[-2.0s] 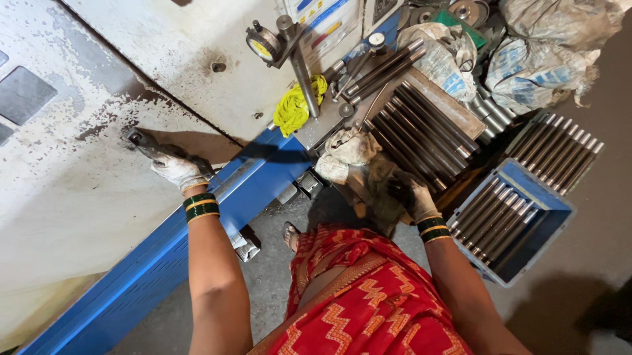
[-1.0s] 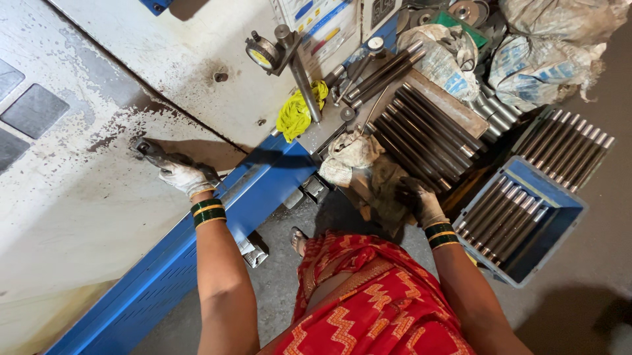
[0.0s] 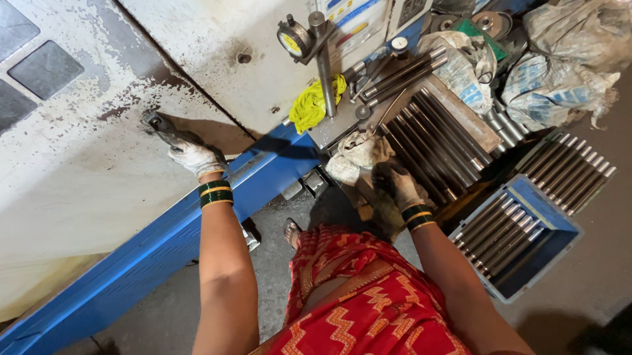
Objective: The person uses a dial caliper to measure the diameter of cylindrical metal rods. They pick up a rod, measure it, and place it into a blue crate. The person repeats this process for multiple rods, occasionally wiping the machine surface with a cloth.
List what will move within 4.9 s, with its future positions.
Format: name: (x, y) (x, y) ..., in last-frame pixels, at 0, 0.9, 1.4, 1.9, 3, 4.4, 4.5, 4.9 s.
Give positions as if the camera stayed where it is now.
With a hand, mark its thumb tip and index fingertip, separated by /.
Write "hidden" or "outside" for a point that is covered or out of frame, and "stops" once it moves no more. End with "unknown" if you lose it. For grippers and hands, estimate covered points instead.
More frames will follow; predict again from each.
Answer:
stained off-white rag: (357, 158) (357, 158) (357, 158) (357, 158) (340, 151) (298, 142) (311, 133) (307, 136)
left hand: (159, 128)/(157, 131) (198, 132)/(150, 122) (188, 134)/(172, 139) (208, 135)/(168, 125) (199, 135)/(196, 131) (195, 134)/(204, 138) (199, 134)/(205, 137) (206, 138)/(206, 138)
right hand: (381, 157)/(373, 158) (356, 161)/(350, 155) (372, 185)/(388, 162) (356, 172)/(368, 146) (346, 133)/(355, 129) (319, 135)/(329, 125) (328, 121)/(347, 114) (305, 135)/(318, 119)

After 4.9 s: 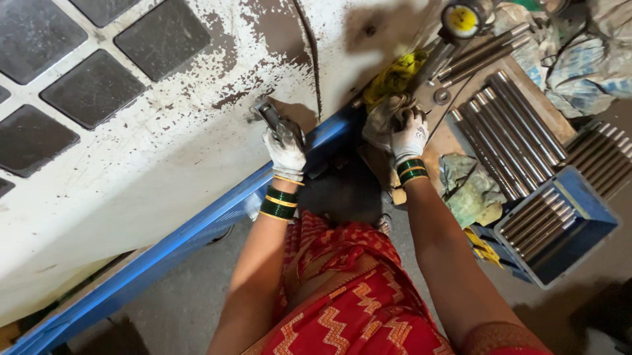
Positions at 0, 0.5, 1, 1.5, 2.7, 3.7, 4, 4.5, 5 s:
stained off-white rag: (385, 120) (368, 163) (389, 181) (468, 154) (446, 137) stops
left hand: (286, 120)/(283, 120) (282, 119)/(285, 123) (285, 120)/(284, 115) (277, 121)/(273, 115) (277, 116)/(262, 108) (270, 114)/(237, 106) (261, 106)/(237, 108) (269, 109)/(238, 105) (270, 113)/(239, 106)
right hand: (388, 120)/(406, 102) (371, 157)/(375, 143) (394, 173)/(392, 164) (521, 158)/(537, 142) (466, 135)/(472, 123) (482, 148)/(475, 140) (480, 148)/(470, 140) (482, 144)/(469, 139) (482, 142)/(465, 136)

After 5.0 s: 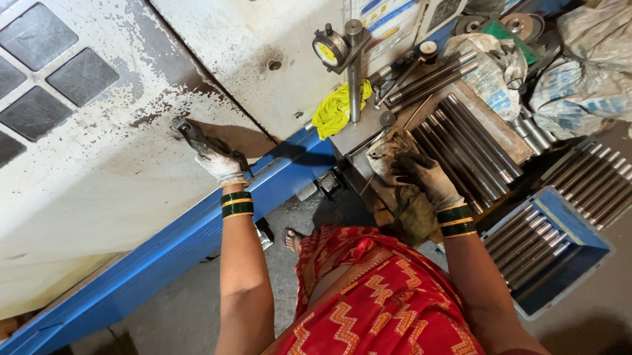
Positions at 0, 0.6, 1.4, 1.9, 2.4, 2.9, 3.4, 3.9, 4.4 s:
dark steel rod: (444, 170) (444, 170) (444, 170) (444, 170) (434, 176) (433, 177) (436, 172) (438, 164) (402, 184)
left hand: (218, 136)/(188, 130) (213, 134)/(193, 131) (320, 168)/(319, 156) (375, 199)/(382, 190) (369, 201)/(380, 192) (372, 198)/(382, 190) (369, 201)/(380, 188) (375, 204)/(385, 188) (387, 191)/(388, 169)
right hand: (409, 159)/(400, 155) (408, 160)/(399, 156) (438, 188)/(451, 171) (428, 202)/(443, 178) (436, 185)/(441, 177) (434, 189)/(439, 180) (433, 187)/(449, 175) (442, 197)/(454, 182) (409, 209)/(416, 182)

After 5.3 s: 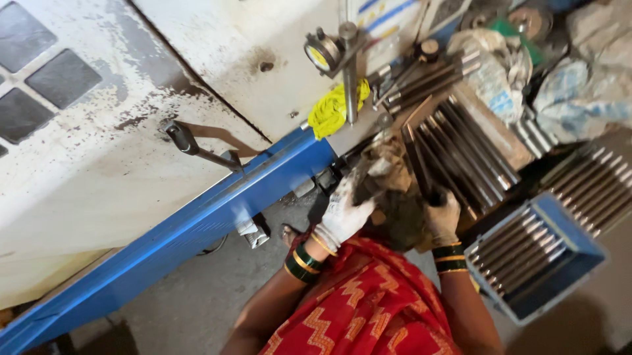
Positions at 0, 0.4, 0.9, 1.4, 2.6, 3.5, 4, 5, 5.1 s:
dark steel rod: (420, 170) (419, 173) (424, 185) stops
left hand: (373, 199)/(362, 162) (339, 187)/(322, 161) (331, 175)/(305, 151) (244, 165)/(211, 160) (236, 133)/(221, 115) (225, 128)/(235, 129) (227, 133)/(224, 125) (228, 128)/(233, 128) (230, 133)/(218, 122)
right hand: (420, 195)/(432, 185) (423, 194)/(430, 184) (383, 187)/(385, 171) (304, 152)/(301, 139) (262, 61)/(260, 60) (263, 69)/(258, 65) (259, 70)/(252, 67) (263, 73)/(257, 67) (264, 73)/(257, 66)

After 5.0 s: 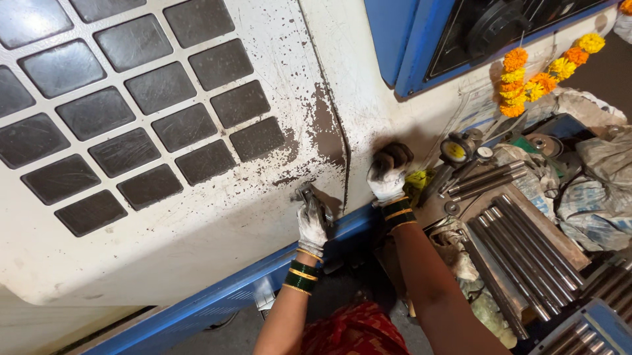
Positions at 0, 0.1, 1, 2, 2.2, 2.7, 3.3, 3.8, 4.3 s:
left hand: (319, 200)/(321, 200) (322, 205)/(314, 194) (318, 200)/(321, 199) (324, 202)/(320, 192) (324, 203)/(320, 190) (323, 207)/(316, 190) (320, 206)/(314, 194) (316, 200)/(323, 204) (322, 199)/(319, 186)

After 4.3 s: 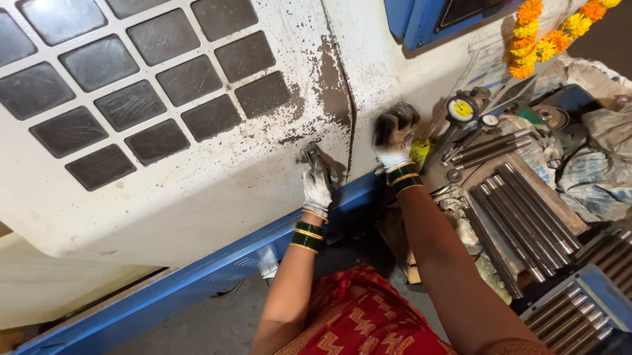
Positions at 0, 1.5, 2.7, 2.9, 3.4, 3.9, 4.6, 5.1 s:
white sliding machine door with grid window: (178, 106) (192, 153) (166, 124) (188, 128) stops
steel rod with shiny machined end: hidden hidden (366, 18) (359, 23) (370, 25) (396, 23) (446, 27) (449, 44)
left hand: (326, 163)/(324, 151) (314, 170)/(294, 165) (302, 171)/(296, 183) (313, 169)/(290, 186) (307, 179)/(275, 187) (315, 188)/(275, 204) (283, 204)/(263, 193) (272, 202)/(280, 181)
right hand: (380, 119)/(382, 111) (490, 72)/(498, 60) (385, 40)/(380, 33) (363, 26)/(352, 31) (378, 20)/(367, 20) (413, 10)/(403, 13) (437, 26)/(442, 31) (440, 40)/(455, 38)

